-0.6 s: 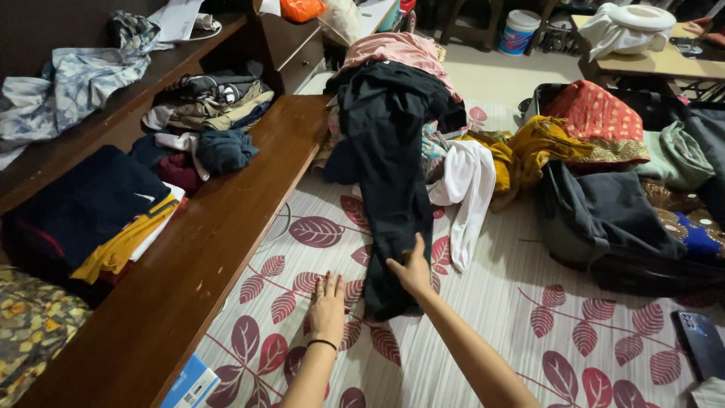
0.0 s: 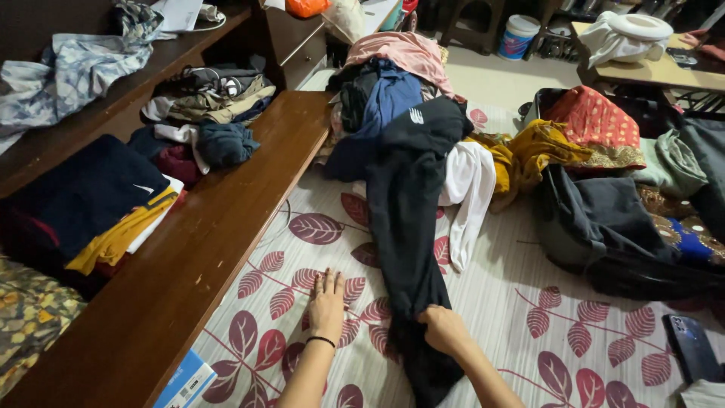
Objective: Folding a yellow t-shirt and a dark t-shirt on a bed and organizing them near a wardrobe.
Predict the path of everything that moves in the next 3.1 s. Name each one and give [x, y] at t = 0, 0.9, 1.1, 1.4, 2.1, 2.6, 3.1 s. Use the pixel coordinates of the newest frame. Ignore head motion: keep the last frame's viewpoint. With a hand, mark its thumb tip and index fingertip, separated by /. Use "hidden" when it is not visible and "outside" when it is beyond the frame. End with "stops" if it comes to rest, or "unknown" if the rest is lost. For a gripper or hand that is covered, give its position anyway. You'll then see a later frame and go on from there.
black track pants with white logo: [408, 221] [421, 246] [431, 250] [429, 245] [402, 307] [406, 292] [370, 297]
left hand: [338, 300]/[338, 271] [339, 301]/[339, 273] [338, 300]/[338, 272] [337, 298]/[337, 270] [352, 318]/[339, 280] [400, 309]/[384, 284] [278, 287]/[299, 280]
right hand: [431, 325]/[417, 315] [440, 324]/[424, 320] [448, 341]/[437, 336] [423, 252]/[457, 229] [410, 372]/[397, 366] [419, 328]/[412, 300] [415, 326]/[419, 296]

